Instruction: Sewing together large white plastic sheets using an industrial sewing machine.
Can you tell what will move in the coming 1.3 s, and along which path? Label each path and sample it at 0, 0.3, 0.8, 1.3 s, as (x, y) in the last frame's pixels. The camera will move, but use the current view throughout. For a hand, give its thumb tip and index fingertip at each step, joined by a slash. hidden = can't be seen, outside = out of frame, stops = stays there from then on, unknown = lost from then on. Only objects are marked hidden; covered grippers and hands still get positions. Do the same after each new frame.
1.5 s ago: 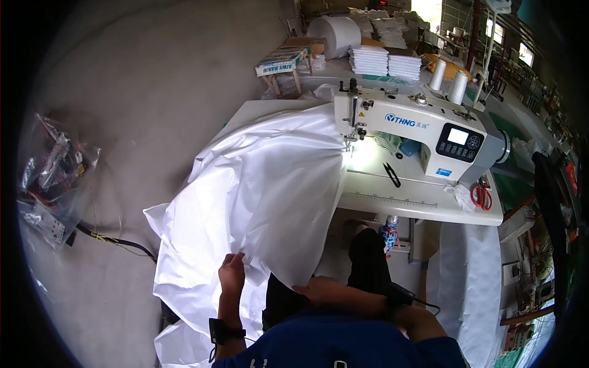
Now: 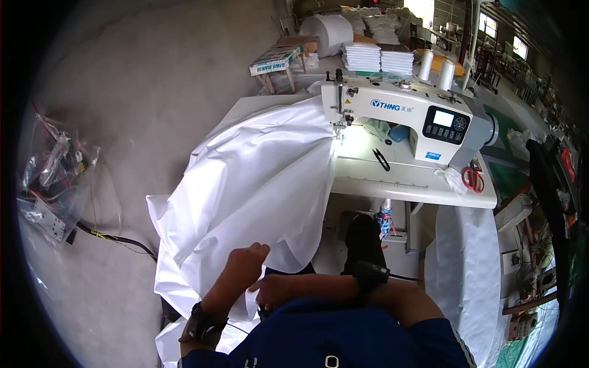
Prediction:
left hand: (258, 260)/(263, 253) (242, 253)/(249, 247) (263, 265)/(265, 264) (297, 256)/(292, 249)
right hand: (262, 301)/(253, 295) (266, 246)/(269, 249) (263, 294)/(262, 298) (307, 271)/(316, 270)

